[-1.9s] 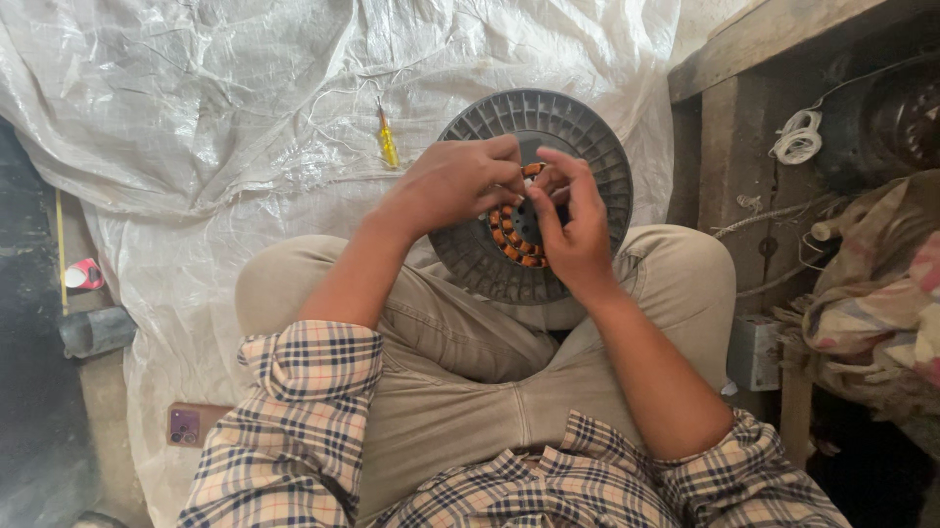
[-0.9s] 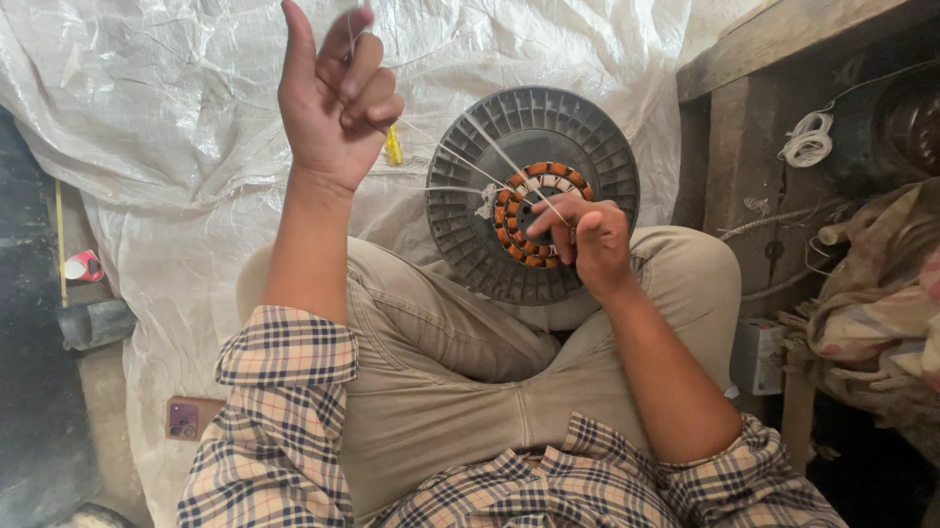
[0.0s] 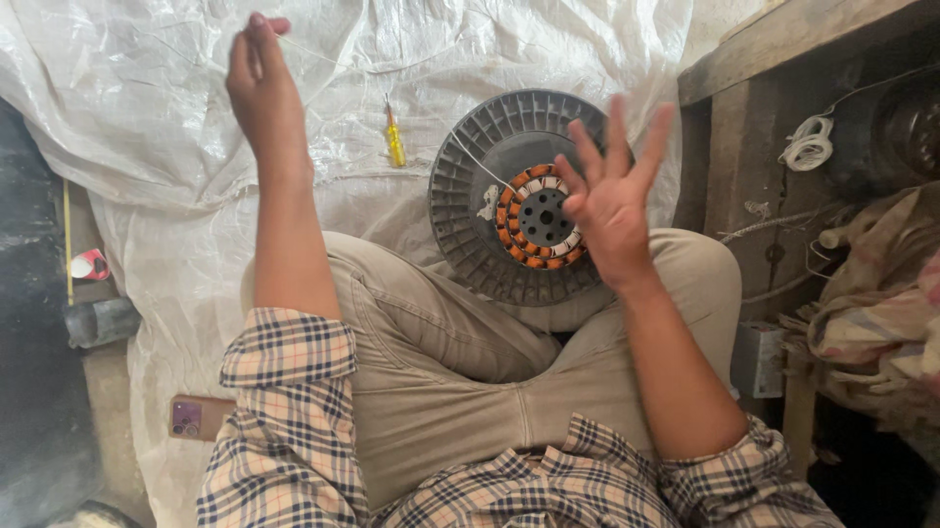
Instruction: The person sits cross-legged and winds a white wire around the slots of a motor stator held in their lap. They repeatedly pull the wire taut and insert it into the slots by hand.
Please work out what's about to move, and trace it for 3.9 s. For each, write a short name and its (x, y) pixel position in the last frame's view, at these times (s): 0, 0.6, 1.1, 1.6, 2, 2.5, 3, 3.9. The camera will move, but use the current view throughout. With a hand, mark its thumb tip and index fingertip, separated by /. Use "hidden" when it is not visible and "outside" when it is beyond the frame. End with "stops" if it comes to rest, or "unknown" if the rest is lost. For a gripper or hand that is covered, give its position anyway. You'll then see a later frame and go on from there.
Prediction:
white wire: (463, 148) (470, 164) (524, 183) (531, 183) (531, 183) (507, 198) (469, 174) (465, 171)
left hand: (256, 25)/(288, 33) (363, 79)/(326, 68) (515, 202)/(510, 187) (525, 197)/(511, 181) (514, 200)/(511, 187) (497, 136)/(483, 179) (365, 67)/(443, 47) (362, 83)/(277, 39)
right hand: (567, 200)/(661, 104) (524, 203)/(530, 162) (542, 189)/(545, 170) (551, 184)/(559, 166) (550, 185)/(554, 167) (550, 230)/(546, 254) (593, 232)/(537, 227) (523, 203)/(540, 162)

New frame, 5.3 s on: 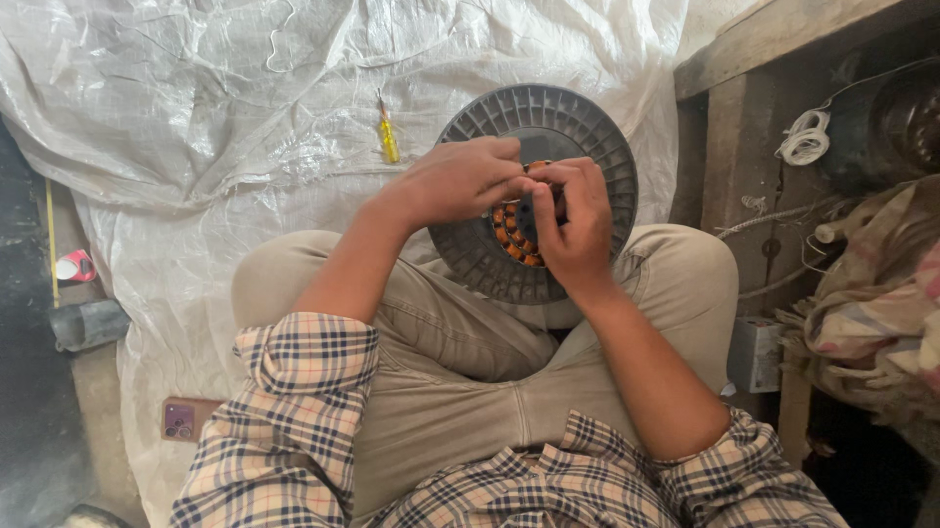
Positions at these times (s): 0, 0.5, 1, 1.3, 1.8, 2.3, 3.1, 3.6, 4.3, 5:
motor stator with copper coils: (539, 216) (545, 212) (542, 213) (538, 212) (537, 213) (538, 214) (552, 217) (561, 223) (570, 214) (551, 226)
white wire: hidden (497, 192) (469, 160) (459, 161) (462, 168) (466, 169) (477, 171) (481, 174) (497, 165) (522, 201)
yellow screwdriver: (386, 136) (386, 136) (386, 136) (386, 136) (386, 136) (394, 119) (399, 109) outside hidden hidden
left hand: (532, 190)/(511, 187) (443, 71)/(430, 167) (284, 12)/outside (262, 7)/(292, 6) (359, 88)/(306, 74) (426, 128)/(405, 117) (396, 141)/(379, 129) outside outside (511, 206)/(508, 192)
right hand: (538, 182)/(538, 173) (616, 238)/(551, 252) (573, 219)/(553, 243) (671, 197)/(627, 160) (541, 186)/(547, 182) (518, 197)/(526, 197) (526, 200)/(531, 199) (527, 205)/(536, 198) (536, 199)/(539, 190) (538, 204)/(538, 196)

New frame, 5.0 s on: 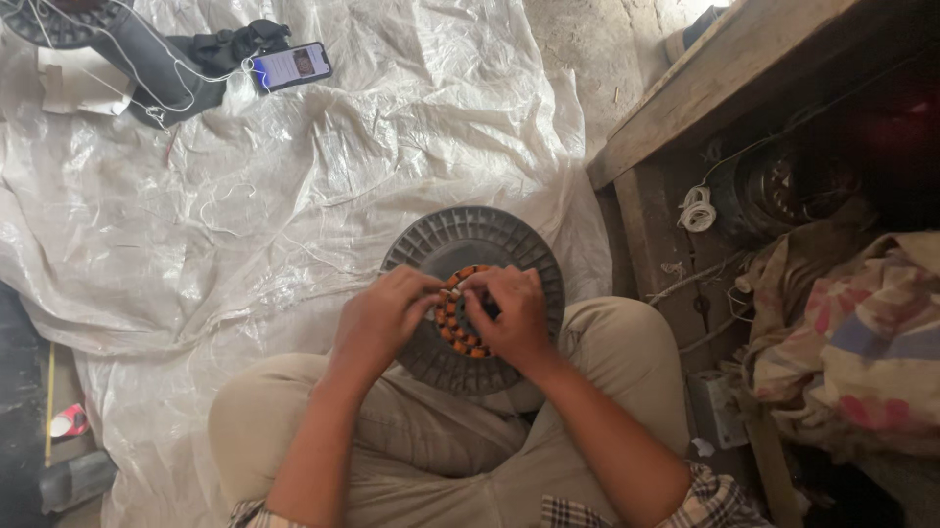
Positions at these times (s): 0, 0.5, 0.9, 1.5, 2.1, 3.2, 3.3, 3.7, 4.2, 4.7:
motor stator with copper coils: (477, 312) (453, 308) (457, 304) (458, 306) (456, 308) (449, 308) (454, 307) (459, 307) stops
white wire: (452, 292) (374, 260) (428, 280) (377, 264) (446, 280) (360, 274) (367, 270) (405, 276) (392, 287) (455, 281)
left hand: (441, 298)/(439, 285) (440, 284)/(434, 276) (422, 269)/(419, 262) (433, 280)/(436, 270) (445, 293)/(438, 292) (200, 201)/(238, 236) (189, 201)/(225, 227) (130, 211)/(187, 211) (279, 214)/(224, 205) (450, 292)/(442, 280)
right hand: (469, 293)/(467, 286) (461, 291)/(465, 278) (447, 292)/(452, 285) (447, 297)/(450, 285) (453, 294)/(459, 284) (506, 317)/(489, 347) (503, 312)/(483, 340) (496, 281)/(557, 204) (449, 291)/(447, 266) (470, 277)/(470, 263)

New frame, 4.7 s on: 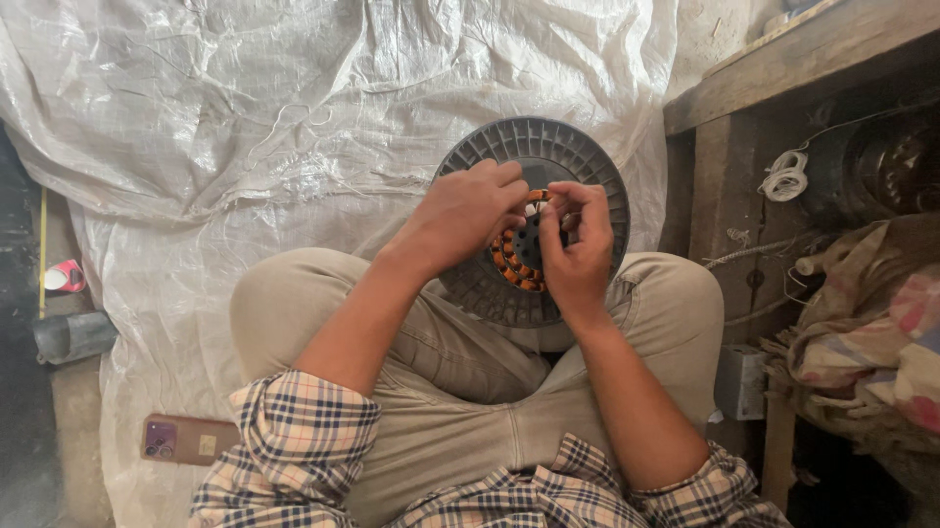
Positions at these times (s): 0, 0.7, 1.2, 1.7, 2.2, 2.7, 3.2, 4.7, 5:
white wire: (529, 210) (464, 212) (465, 195) (459, 208) (528, 209) (529, 209) (492, 222) (456, 188) (451, 197)
left hand: (520, 221)/(513, 206) (377, 90)/(370, 174) (142, 58)/(183, 7) (362, 146)/(321, 128) (519, 218)/(516, 206) (526, 214)/(501, 222) (503, 197)/(479, 201) (155, 46)/(186, 14) (320, 83)/(246, 67)
right hand: (548, 206)/(553, 190) (604, 245)/(545, 270) (692, 235)/(628, 243) (520, 227)/(531, 190) (560, 200)/(576, 178) (540, 208)/(528, 205) (493, 239)/(508, 230) (720, 201)/(677, 197) (536, 211)/(542, 198)

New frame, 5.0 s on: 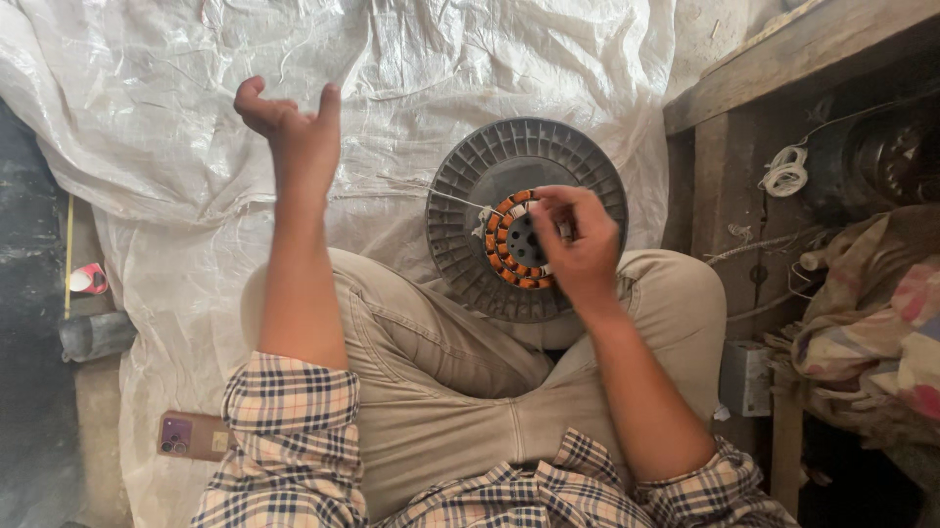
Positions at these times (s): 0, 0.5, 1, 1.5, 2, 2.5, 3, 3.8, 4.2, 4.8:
white wire: (457, 199) (464, 198) (520, 207) (515, 211) (513, 213) (511, 213) (508, 216) (519, 206) (538, 219) (519, 219)
left hand: (330, 90)/(260, 77) (444, 118)/(418, 75) (502, 214)/(508, 197) (503, 215)/(506, 190) (501, 216)/(507, 187) (503, 216)/(505, 192) (506, 228)/(528, 187) (519, 199)/(514, 191) (533, 226)/(511, 218) (524, 205)/(518, 198)
right hand: (537, 210)/(544, 197) (523, 230)/(534, 193) (545, 214)/(557, 185) (528, 226)/(539, 193) (529, 224)/(538, 188) (519, 228)/(537, 188) (562, 202)/(581, 169) (520, 217)/(526, 209) (553, 206)/(542, 229) (523, 218)/(528, 236)

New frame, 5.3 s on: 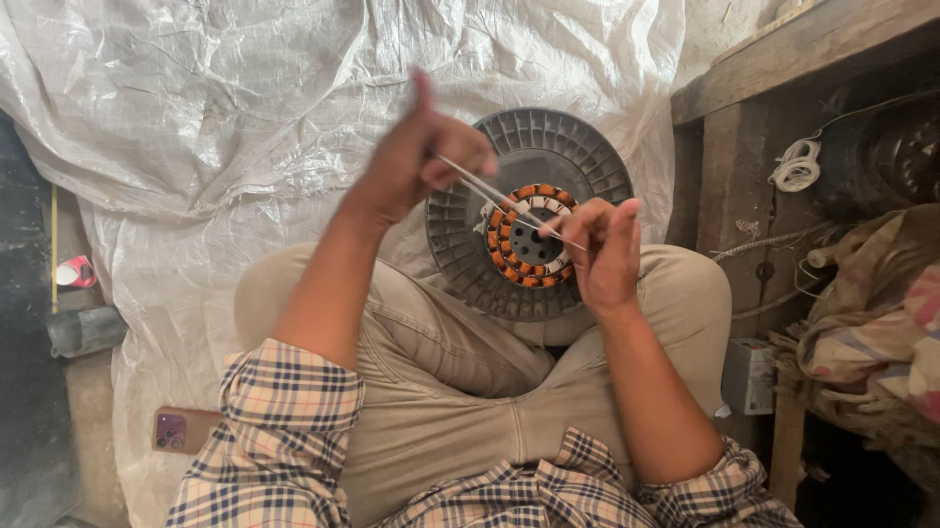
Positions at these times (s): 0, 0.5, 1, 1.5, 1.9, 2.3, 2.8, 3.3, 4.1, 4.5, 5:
motor stator with copper coils: (536, 235) (536, 235) (536, 235) (537, 242) (545, 259) (544, 266) (556, 268) (556, 268) (547, 258) stops
white wire: (492, 194) (470, 182) (466, 186) (468, 187) (462, 213) (453, 211) (464, 216) (466, 218) (459, 200) (455, 197) (509, 265)
left hand: (409, 74)/(432, 169) (171, 18)/(226, 50) (322, 67)/(314, 73) (354, 86)/(288, 71) (380, 160)/(359, 146) (506, 254)/(526, 234) (524, 252)/(520, 237) (522, 252)/(519, 243) (531, 266)/(517, 247) (514, 282)/(514, 254) (523, 251)/(489, 235)
right hand: (644, 204)/(576, 238) (710, 252)/(685, 233) (547, 213)/(582, 167) (487, 275)/(534, 185) (524, 274)/(527, 209) (546, 225)/(541, 213) (551, 233)/(547, 222) (557, 232)/(556, 219) (545, 223)/(542, 212) (544, 220)/(543, 207) (525, 233)/(527, 229)

